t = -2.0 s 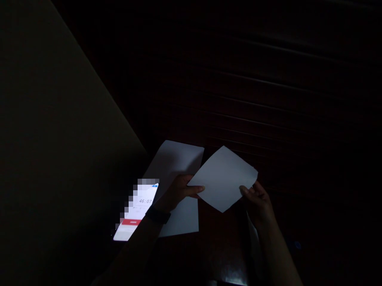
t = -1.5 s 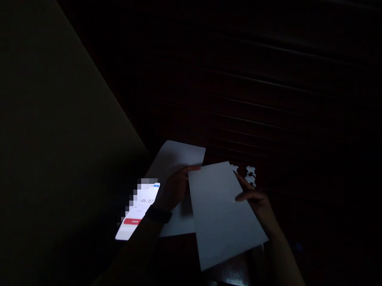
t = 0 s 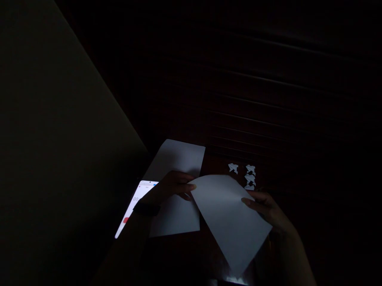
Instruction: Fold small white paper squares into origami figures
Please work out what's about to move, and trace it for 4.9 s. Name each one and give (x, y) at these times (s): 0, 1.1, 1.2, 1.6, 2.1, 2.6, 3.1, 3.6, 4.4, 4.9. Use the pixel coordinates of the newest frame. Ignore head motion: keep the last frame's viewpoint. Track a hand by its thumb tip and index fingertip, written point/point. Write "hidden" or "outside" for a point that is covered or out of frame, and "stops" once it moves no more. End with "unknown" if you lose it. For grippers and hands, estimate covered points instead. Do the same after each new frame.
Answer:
white paper sheet for origami: (232, 216) (235, 184) (235, 185) (231, 189) (234, 189) (234, 191) (237, 210) (237, 212) (211, 199) (217, 226)
flat spare white paper sheet: (177, 203) (177, 203) (177, 203) (176, 200) (176, 181) (176, 180) (178, 176) stops
left hand: (197, 187)/(200, 187) (191, 180)/(187, 174) (189, 190)/(184, 173) (205, 211)/(195, 190) (205, 210)/(200, 189) (198, 183)/(197, 171) (201, 191)/(202, 194) (204, 190)/(206, 187) (202, 180)/(197, 184) (220, 198)/(219, 188)
right hand: (246, 200)/(239, 193) (248, 190)/(245, 181) (248, 190)/(245, 181) (246, 191)/(243, 183) (250, 193)/(246, 183) (249, 192)/(244, 184) (252, 200)/(244, 190) (252, 203)/(246, 193) (235, 213)/(228, 193) (223, 191)/(227, 181)

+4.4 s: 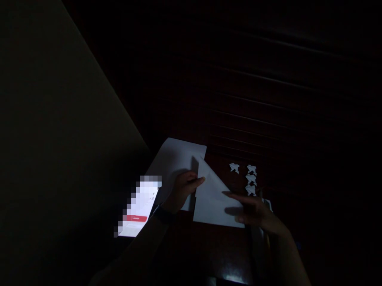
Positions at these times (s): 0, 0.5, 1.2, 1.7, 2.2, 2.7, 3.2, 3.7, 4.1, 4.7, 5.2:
white paper sheet for origami: (213, 199) (219, 225) (221, 216) (223, 217) (225, 214) (225, 215) (224, 215) (222, 216) (216, 231) stops
left hand: (204, 179)/(199, 183) (222, 197)/(221, 187) (220, 193)/(225, 184) (221, 195)/(227, 188) (224, 199)/(224, 188) (224, 199)/(225, 189) (222, 197)/(224, 190) (221, 194)/(224, 189) (226, 198)/(226, 188) (224, 196)/(228, 188) (223, 196)/(228, 188)
right hand: (238, 213)/(231, 193) (226, 191)/(229, 181) (229, 189)/(229, 182) (231, 188)/(229, 185) (235, 186)/(235, 186) (235, 186)/(235, 186) (238, 185)/(238, 184) (243, 185)/(244, 187) (228, 191)/(228, 191) (234, 185)/(232, 188) (234, 185)/(234, 187)

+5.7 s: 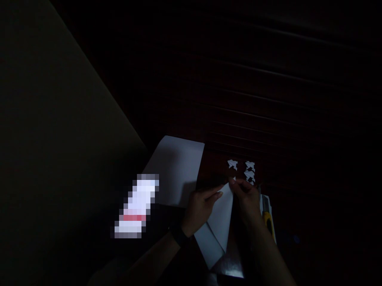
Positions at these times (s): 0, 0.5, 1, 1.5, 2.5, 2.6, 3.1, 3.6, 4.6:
white paper sheet for origami: (215, 226) (218, 231) (222, 232) (222, 231) (220, 234) (220, 234) (221, 235) (218, 237) (215, 237)
left hand: (222, 193)/(226, 184) (223, 194)/(224, 188) (223, 197)/(224, 185) (221, 195)/(222, 185) (223, 198)/(225, 188) (223, 198)/(225, 188) (222, 197)/(226, 188) (223, 199)/(226, 201) (222, 199)/(224, 203)

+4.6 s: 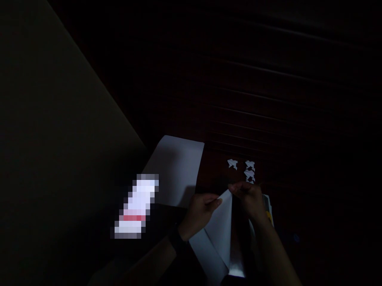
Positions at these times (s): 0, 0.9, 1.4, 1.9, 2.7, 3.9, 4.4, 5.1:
white paper sheet for origami: (215, 237) (216, 231) (218, 229) (217, 224) (214, 239) (214, 212) (215, 211) (214, 214)
left hand: (222, 199)/(224, 203) (219, 196)/(219, 198) (217, 194)/(216, 201) (214, 190)/(211, 200) (205, 183)/(208, 186) (210, 188)/(213, 180) (209, 187)/(212, 184) (209, 185)/(212, 189)
right hand: (230, 186)/(231, 189) (226, 188)/(224, 193) (224, 188)/(224, 195) (225, 189)/(224, 195) (213, 206)/(218, 215) (227, 184)/(225, 190) (226, 186)/(224, 193) (223, 188)/(224, 198)

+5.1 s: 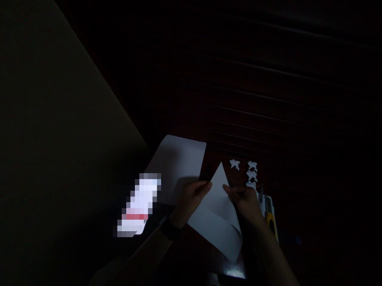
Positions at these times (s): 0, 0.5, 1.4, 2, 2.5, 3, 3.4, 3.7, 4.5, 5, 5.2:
white paper sheet for origami: (217, 214) (210, 218) (200, 216) (202, 208) (209, 221) (196, 210) (198, 208) (209, 227) (206, 197) (197, 256) (192, 263)
left hand: (212, 185)/(214, 189) (210, 183)/(210, 192) (202, 177)/(201, 186) (196, 174)/(198, 179) (211, 185)/(212, 192) (193, 173)/(196, 175) (195, 173)/(196, 177) (215, 189)/(214, 194) unknown
right hand: (226, 188)/(227, 198) (218, 196)/(217, 206) (217, 204)/(220, 218) (245, 204)/(241, 210) (221, 200)/(216, 203) (222, 211)/(215, 215) (239, 209)/(233, 210) (218, 207)/(218, 210) (227, 217)/(228, 217) (209, 262)/(209, 273) outside

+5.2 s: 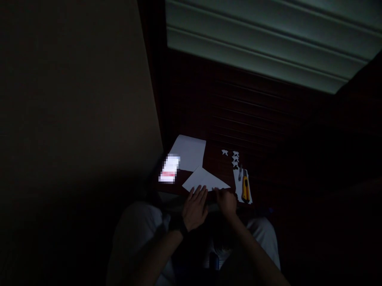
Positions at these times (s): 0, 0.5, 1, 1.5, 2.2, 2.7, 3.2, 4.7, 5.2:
white paper sheet for origami: (204, 180) (202, 180) (201, 181) (200, 182) (200, 182) (200, 184) (203, 185) (216, 172) (218, 166)
left hand: (208, 206)/(210, 190) (208, 205)/(210, 190) (206, 206)/(209, 191) (204, 208)/(209, 191) (197, 208)/(200, 195) (192, 211)/(194, 203) (201, 193)/(204, 200) (206, 167)/(204, 172) (210, 159)/(208, 164)
right hand: (216, 188)/(217, 194) (222, 190)/(221, 190) (230, 191)/(232, 187) (210, 209)/(207, 191) (222, 205)/(222, 188) (224, 204)/(221, 190) (220, 215)/(219, 200) (225, 170)/(226, 171) (222, 164)/(220, 162)

